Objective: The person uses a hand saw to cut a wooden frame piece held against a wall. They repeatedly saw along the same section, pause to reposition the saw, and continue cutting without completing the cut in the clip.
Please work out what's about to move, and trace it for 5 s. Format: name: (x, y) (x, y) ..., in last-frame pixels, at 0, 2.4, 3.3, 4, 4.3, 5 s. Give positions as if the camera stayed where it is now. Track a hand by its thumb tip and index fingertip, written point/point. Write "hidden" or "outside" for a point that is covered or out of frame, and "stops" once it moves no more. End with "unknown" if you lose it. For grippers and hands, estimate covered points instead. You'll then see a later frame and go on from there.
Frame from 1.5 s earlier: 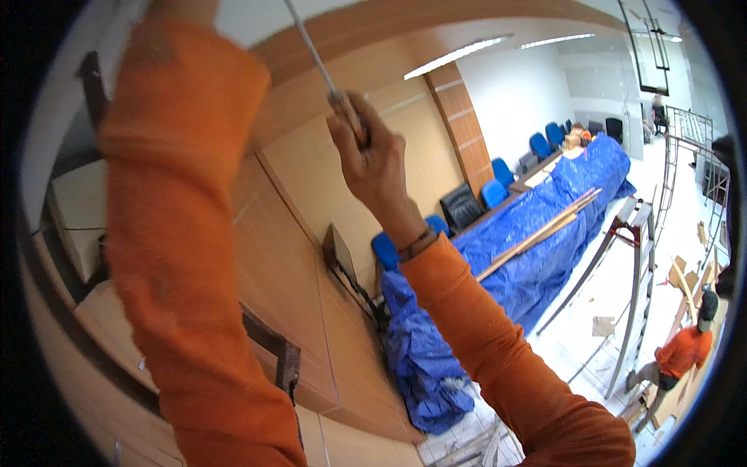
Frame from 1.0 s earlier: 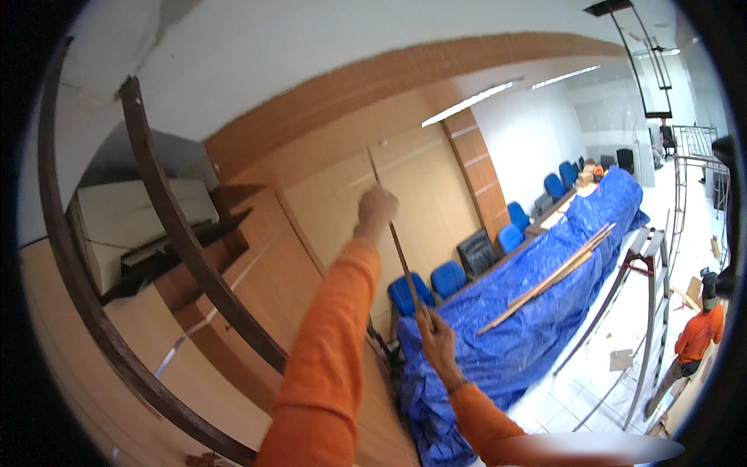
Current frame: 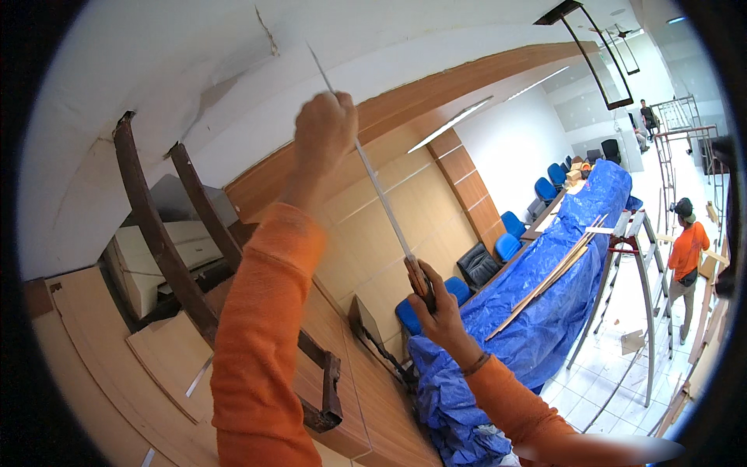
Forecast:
hand saw with wooden handle: (383, 198) hidden (467, 306) (444, 270) (423, 237) (363, 189)
left hand: (339, 93)/(336, 118) (332, 162)/(322, 168) (433, 224)/(431, 238) (403, 188)/(407, 200) (365, 137)/(366, 151) (183, 119)/(177, 120)
right hand: (413, 295)/(423, 263) (364, 224)/(368, 211) (476, 380)/(495, 349) (585, 447)/(598, 436) (489, 396)/(511, 339) (416, 310)/(433, 268)

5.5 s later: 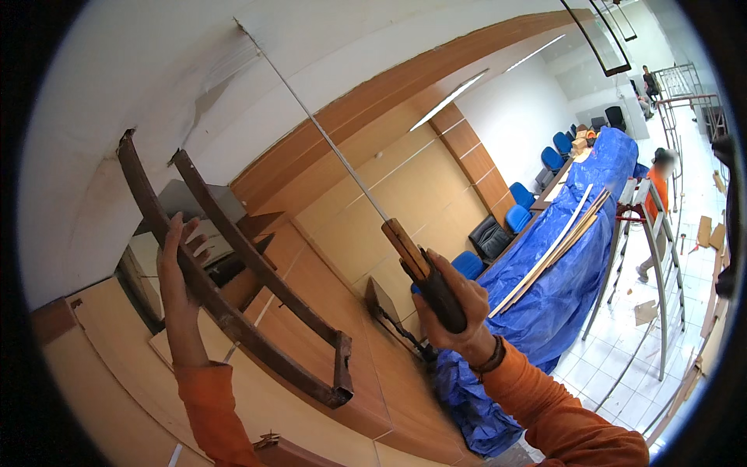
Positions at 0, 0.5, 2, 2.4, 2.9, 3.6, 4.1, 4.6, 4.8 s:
hand saw with wooden handle: (356, 177) (349, 186) (359, 163) (330, 152) (319, 125) (318, 129) (323, 131) (314, 122) (323, 124)
right hand: (419, 295)/(433, 251) (412, 300)/(427, 254) (415, 278)/(434, 239) (382, 261)/(398, 208) (365, 227)/(379, 168) (373, 241)/(381, 186) (371, 232)/(382, 177) (358, 219)/(366, 165) (363, 211)/(372, 161)

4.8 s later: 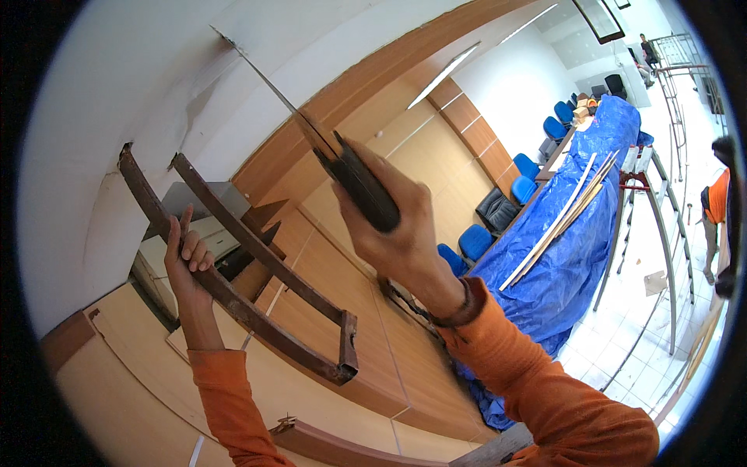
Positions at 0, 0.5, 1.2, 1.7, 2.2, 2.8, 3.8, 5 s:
hand saw with wooden handle: (299, 117) (287, 88) (291, 93) (305, 110) (317, 117) (325, 137) (298, 123) (302, 117)
right hand: (344, 193)/(349, 145) (319, 178)/(327, 124) (331, 174)/(329, 127) (345, 191)/(348, 142) (370, 208)/(372, 155) (395, 232)/(403, 180) (353, 229)/(345, 159) (341, 194)/(333, 142)

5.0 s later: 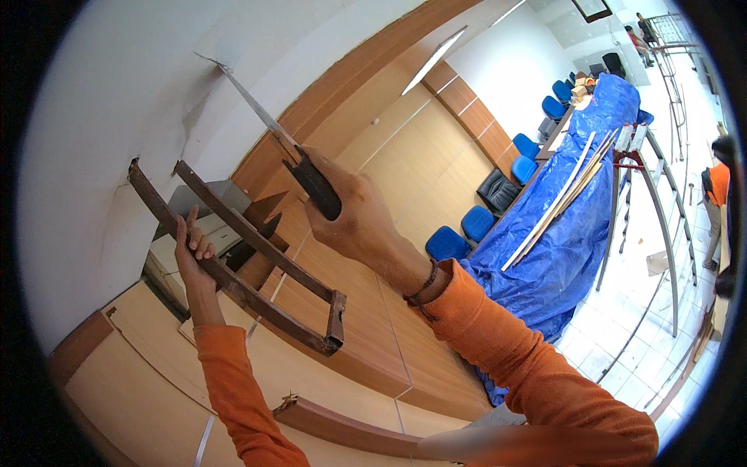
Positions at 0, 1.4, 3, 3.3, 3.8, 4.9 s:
hand saw with wooden handle: (274, 128) (272, 120) (276, 118) (278, 122) (276, 125) (289, 140)
right hand: (310, 189)/(302, 146) (307, 181)/(300, 138) (311, 171)/(304, 136) (319, 170)/(312, 135) (323, 167)/(316, 137) (327, 169)/(327, 150)

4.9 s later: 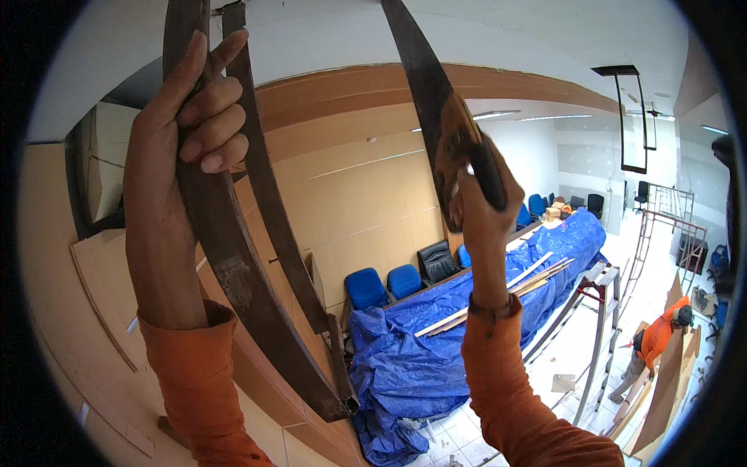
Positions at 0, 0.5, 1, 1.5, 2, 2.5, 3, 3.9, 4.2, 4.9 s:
hand saw with wooden handle: (432, 93) (435, 96) (436, 109) (429, 96) (412, 79) (413, 82) (412, 93) (422, 119) (409, 87) (417, 119)
left hand: (182, 47)/(239, 42) (196, 37)/(264, 15) (164, 56)/(208, 50) (165, 95)/(205, 78) (165, 87)/(207, 65) (170, 79)/(217, 53) (163, 77)/(210, 49) (155, 68)/(197, 45) (165, 56)/(220, 35) (166, 62)/(217, 42)
right hand: (462, 163)/(466, 141) (461, 148)/(466, 113) (463, 156)/(468, 129) (460, 164)/(466, 136) (438, 134)/(446, 107) (441, 148)/(445, 122) (438, 161)/(446, 134) (441, 187)/(459, 153) (421, 150)/(435, 123) (428, 176)/(444, 143)

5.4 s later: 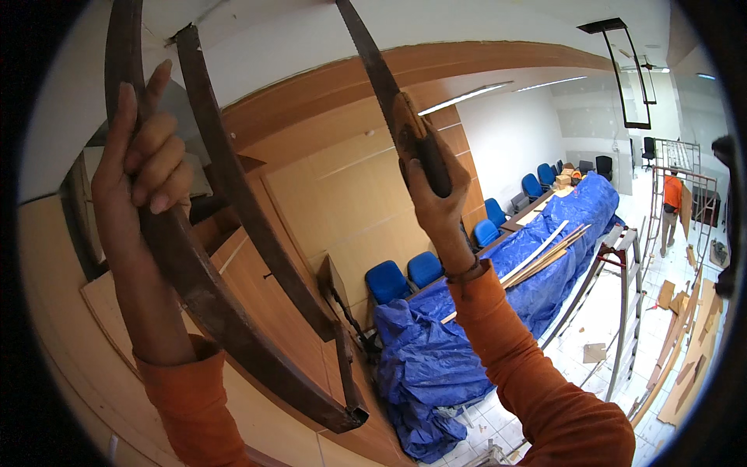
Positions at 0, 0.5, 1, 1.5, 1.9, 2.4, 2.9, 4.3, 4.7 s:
hand saw with wooden handle: (390, 96) (386, 101) (373, 53) (368, 42) (393, 107) (419, 145) (486, 286) (415, 253) (430, 195)
left hand: (119, 103)/(168, 69) (114, 106)/(164, 67) (117, 99)/(170, 62) (117, 100)/(168, 64) (121, 95)/(176, 67) (125, 92)/(185, 69) (128, 89)/(186, 71) (426, 268)/(425, 278) (427, 178)/(428, 197)
right hand: (415, 160)/(426, 123) (413, 171)/(424, 133) (400, 108)/(405, 81) (398, 89)/(403, 65) (420, 179)/(431, 143) (456, 239)/(469, 198) (526, 389)/(530, 349) (497, 356)/(521, 318) (447, 317)/(464, 284)

